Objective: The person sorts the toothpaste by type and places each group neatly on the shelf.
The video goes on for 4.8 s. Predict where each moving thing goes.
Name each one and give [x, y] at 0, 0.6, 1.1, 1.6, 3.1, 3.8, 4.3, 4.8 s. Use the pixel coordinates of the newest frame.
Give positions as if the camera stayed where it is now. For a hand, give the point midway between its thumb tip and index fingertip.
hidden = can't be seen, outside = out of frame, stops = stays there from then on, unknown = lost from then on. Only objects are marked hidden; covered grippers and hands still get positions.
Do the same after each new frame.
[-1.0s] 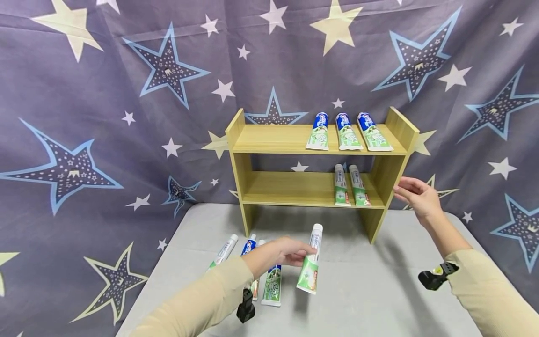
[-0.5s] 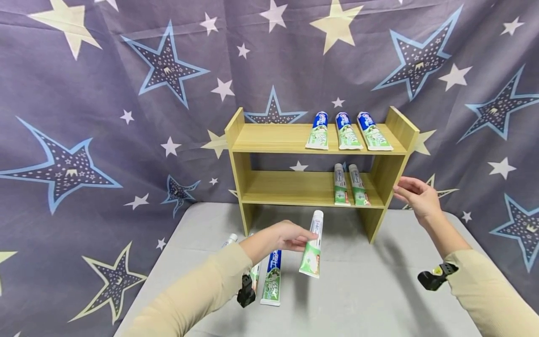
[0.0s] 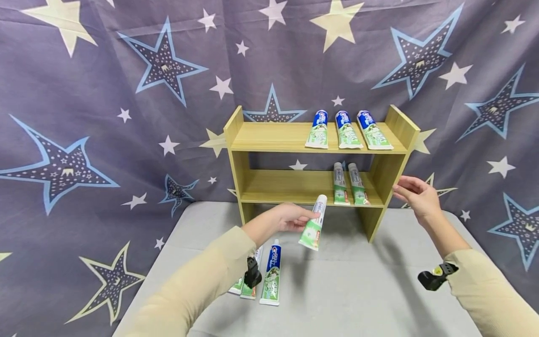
white and green toothpaste tube: [314, 223] [320, 197] [321, 188] [321, 184] stops
left hand: [312, 217] [316, 192] [315, 187] [315, 181] [308, 188] [289, 229] [273, 253] [266, 260]

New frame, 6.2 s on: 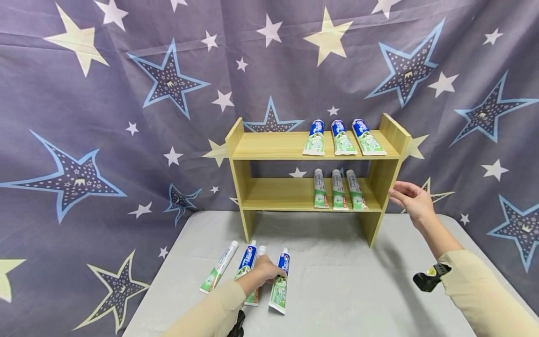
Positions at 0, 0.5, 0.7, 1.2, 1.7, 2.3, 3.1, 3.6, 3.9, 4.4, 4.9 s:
blue and green toothpaste tube: [280, 281] [281, 280] [281, 280] [282, 274] [281, 265] [275, 256] [279, 244] [277, 236] [275, 229] [274, 218] [275, 201]
left hand: [275, 273] [277, 273] [278, 273] [278, 268] [278, 258] [272, 250] [277, 237] [275, 230] [273, 224] [270, 211] [272, 193]

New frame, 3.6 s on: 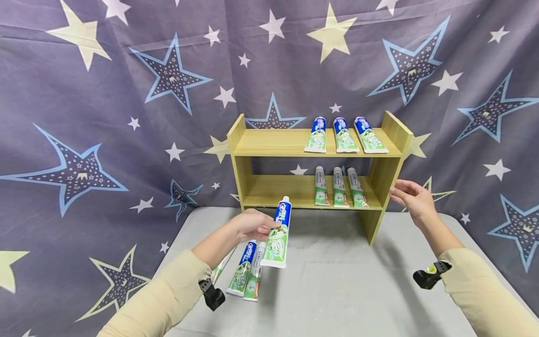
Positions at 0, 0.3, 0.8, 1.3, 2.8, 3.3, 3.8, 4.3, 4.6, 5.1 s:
blue and green toothpaste tube: [278, 233] [276, 226] [274, 215] [277, 197] [290, 136] [292, 136] stops
left hand: [276, 227] [274, 221] [271, 207] [273, 189] [285, 130] [287, 133] [287, 135] [287, 136] [283, 132] [282, 131]

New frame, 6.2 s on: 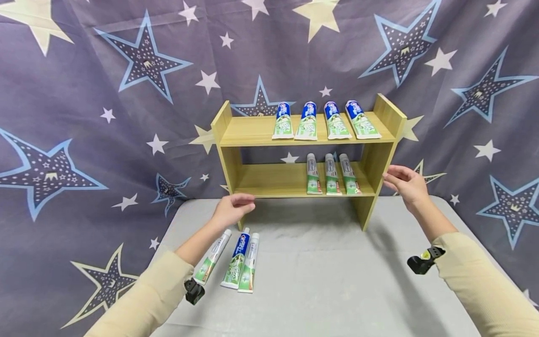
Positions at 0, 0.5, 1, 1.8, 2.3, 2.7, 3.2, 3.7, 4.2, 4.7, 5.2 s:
white and green toothpaste tube: [249, 263] [249, 263] [249, 263] [254, 264] [263, 262] [274, 260] [283, 253] [284, 247] [285, 242] [290, 238] [290, 223]
left hand: [249, 202] [246, 236] [247, 250] [252, 254] [261, 253] [272, 252] [279, 245] [282, 240] [282, 234] [285, 229] [285, 215]

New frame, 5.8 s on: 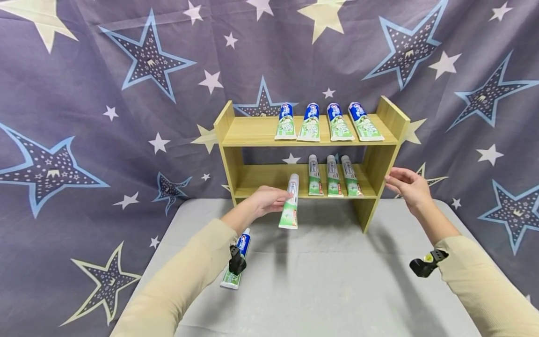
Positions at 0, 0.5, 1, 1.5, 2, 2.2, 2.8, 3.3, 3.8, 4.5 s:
white and green toothpaste tube: [291, 202] [294, 187] [296, 183] [296, 176] stops
left hand: [286, 196] [290, 182] [291, 181] [290, 177] [293, 175] [294, 175] [291, 177] [288, 176] [277, 186] [248, 217]

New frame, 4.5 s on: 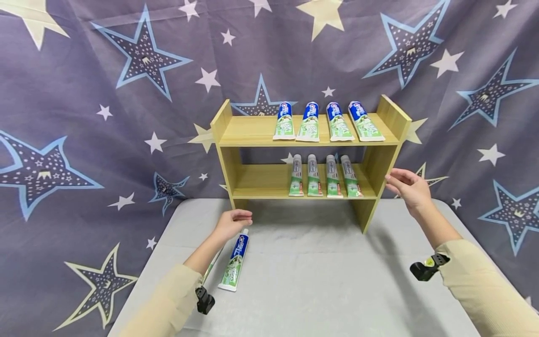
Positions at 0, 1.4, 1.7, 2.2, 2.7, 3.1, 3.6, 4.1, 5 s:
blue and green toothpaste tube: [236, 260] [236, 261] [236, 261] [236, 261] [236, 263] [239, 264] [246, 259] [253, 254] [259, 241]
left hand: [247, 218] [234, 253] [234, 254] [233, 256] [235, 257] [236, 256] [244, 250] [253, 243] [254, 227]

